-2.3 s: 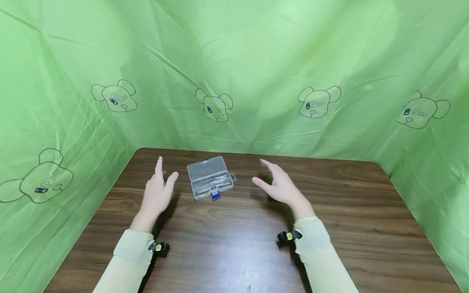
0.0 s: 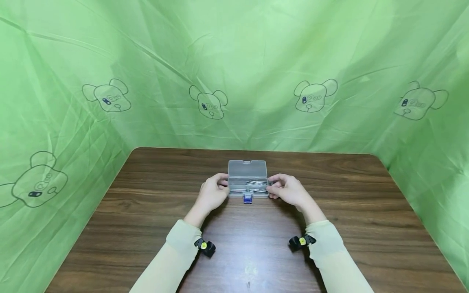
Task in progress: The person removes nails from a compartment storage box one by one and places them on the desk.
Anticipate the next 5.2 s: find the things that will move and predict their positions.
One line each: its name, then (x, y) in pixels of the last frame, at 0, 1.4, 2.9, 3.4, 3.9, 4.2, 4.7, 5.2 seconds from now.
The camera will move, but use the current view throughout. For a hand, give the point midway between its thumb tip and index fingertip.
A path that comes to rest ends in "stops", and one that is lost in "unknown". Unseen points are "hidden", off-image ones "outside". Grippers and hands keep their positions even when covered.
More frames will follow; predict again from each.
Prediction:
left hand: (227, 183) (237, 192) stops
right hand: (266, 186) (275, 191) (274, 189) (268, 177) (260, 184) (261, 187) stops

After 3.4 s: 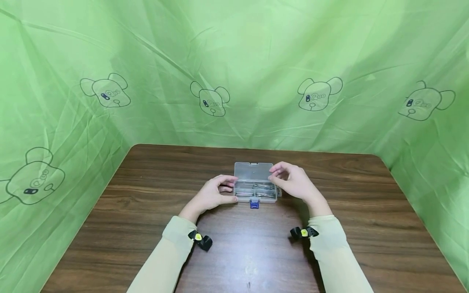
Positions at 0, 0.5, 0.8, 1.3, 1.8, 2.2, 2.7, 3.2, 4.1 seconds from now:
thin steel nail: hidden hidden hidden hidden hidden hidden (260, 181) (264, 176) (301, 163)
right hand: (269, 176) (261, 184) (262, 187) (260, 187) (259, 189) (260, 188) (261, 183) (263, 179) (299, 164)

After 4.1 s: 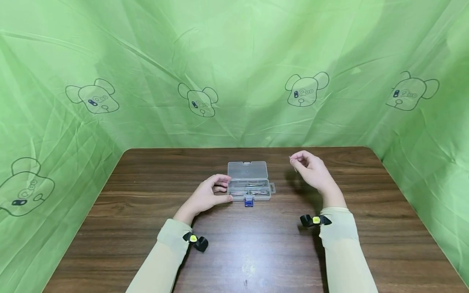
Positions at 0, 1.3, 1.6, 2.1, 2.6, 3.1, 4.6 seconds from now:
thin steel nail: (292, 160) (290, 175) stops
right hand: (290, 161) (290, 176) (289, 175) (289, 174) (289, 174) (291, 171) (250, 182)

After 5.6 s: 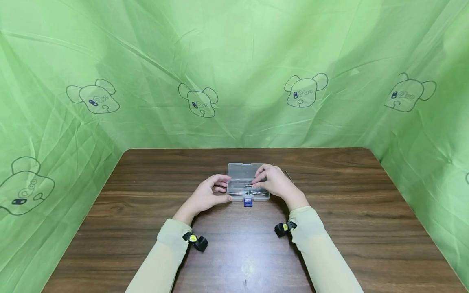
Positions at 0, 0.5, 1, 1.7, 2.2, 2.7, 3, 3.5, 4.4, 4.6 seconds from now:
thin steel nail: hidden hidden hidden (252, 178) (253, 178) (257, 172) (267, 164) (296, 163) (296, 174) (296, 175)
right hand: (251, 187) (251, 188) (251, 188) (251, 180) (252, 179) (257, 173) (267, 168) (296, 166) (296, 175) (296, 175)

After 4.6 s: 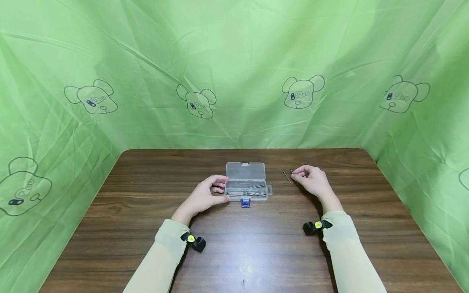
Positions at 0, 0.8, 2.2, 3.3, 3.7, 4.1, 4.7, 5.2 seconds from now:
right hand: (293, 176) (294, 176) (295, 172) (258, 178) (253, 184) (253, 187) stops

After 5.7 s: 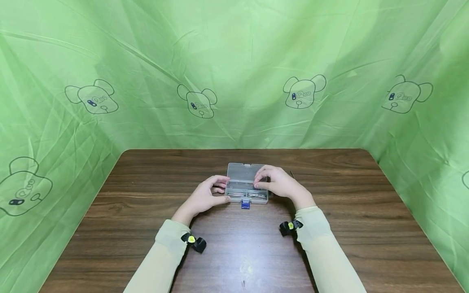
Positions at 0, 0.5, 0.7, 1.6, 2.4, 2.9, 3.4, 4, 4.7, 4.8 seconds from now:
thin steel nail: (254, 183) (253, 181) (253, 180) (259, 176) (302, 165) (302, 172) (300, 175) stops
right hand: (254, 186) (253, 183) (253, 182) (259, 176) (302, 165) (305, 172) (302, 176) stops

